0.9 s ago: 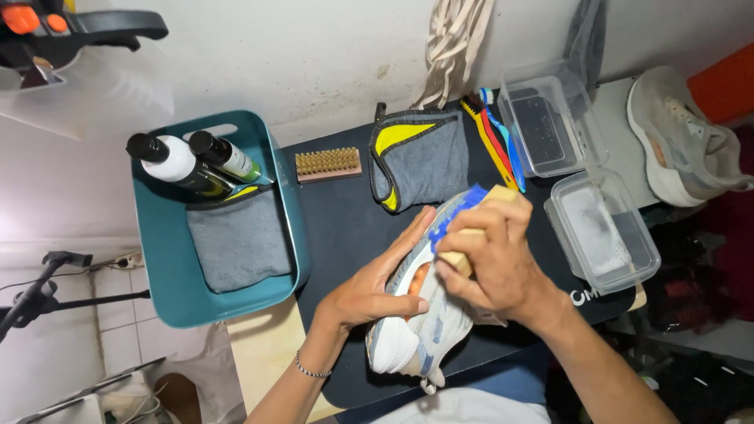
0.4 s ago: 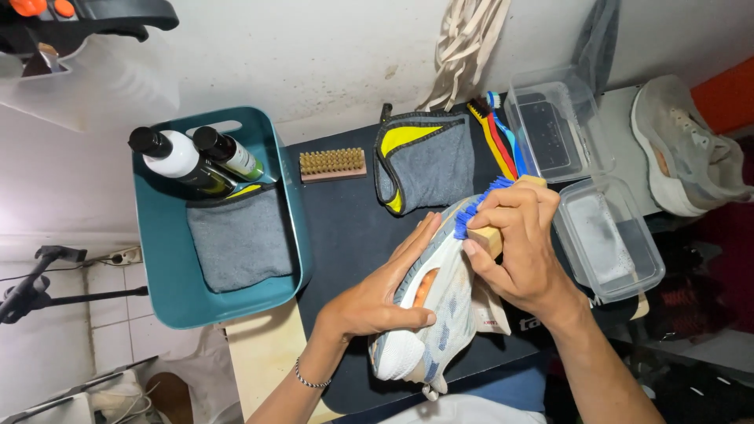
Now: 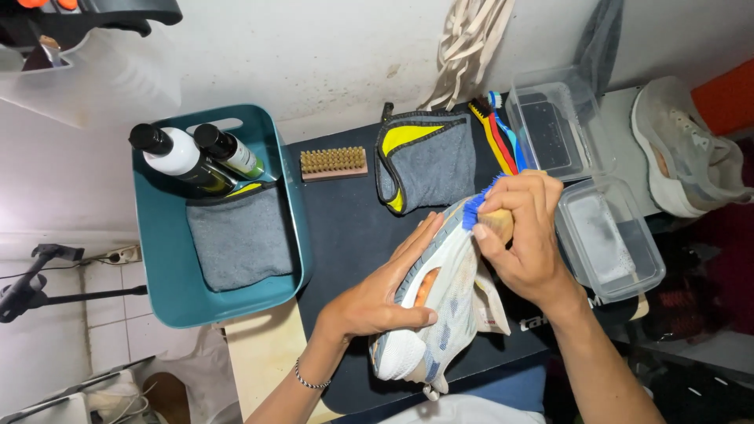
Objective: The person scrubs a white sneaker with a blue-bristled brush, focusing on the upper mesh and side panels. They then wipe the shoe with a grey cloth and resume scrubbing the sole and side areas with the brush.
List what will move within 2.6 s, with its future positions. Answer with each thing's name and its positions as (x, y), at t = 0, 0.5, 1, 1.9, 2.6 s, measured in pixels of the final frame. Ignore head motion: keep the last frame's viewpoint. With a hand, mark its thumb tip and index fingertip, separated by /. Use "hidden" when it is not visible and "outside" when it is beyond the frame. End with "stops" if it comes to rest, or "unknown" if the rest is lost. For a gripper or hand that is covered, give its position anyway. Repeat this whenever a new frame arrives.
blue-bristled wooden brush: (495, 210) (489, 215) (473, 255) (493, 244) (481, 249)
right hand: (478, 228)/(483, 212) (468, 241)/(474, 224) (441, 308)/(449, 294) (465, 277)/(474, 269) (443, 293)/(458, 285)

